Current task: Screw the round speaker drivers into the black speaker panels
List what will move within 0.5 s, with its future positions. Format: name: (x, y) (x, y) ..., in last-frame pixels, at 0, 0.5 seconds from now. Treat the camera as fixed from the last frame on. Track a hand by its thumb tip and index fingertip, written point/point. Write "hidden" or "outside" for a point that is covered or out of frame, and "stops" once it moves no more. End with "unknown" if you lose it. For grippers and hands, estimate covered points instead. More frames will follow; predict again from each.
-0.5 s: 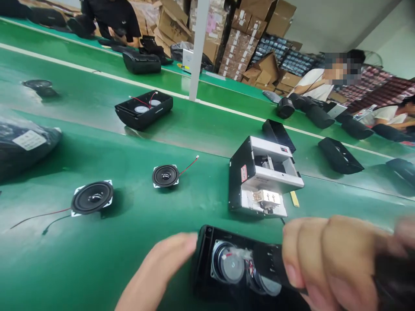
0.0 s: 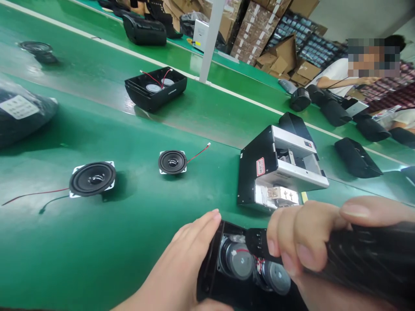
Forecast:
black electric screwdriver: (344, 255) (319, 250)
right hand: (393, 233)/(357, 220) (371, 242)/(323, 214)

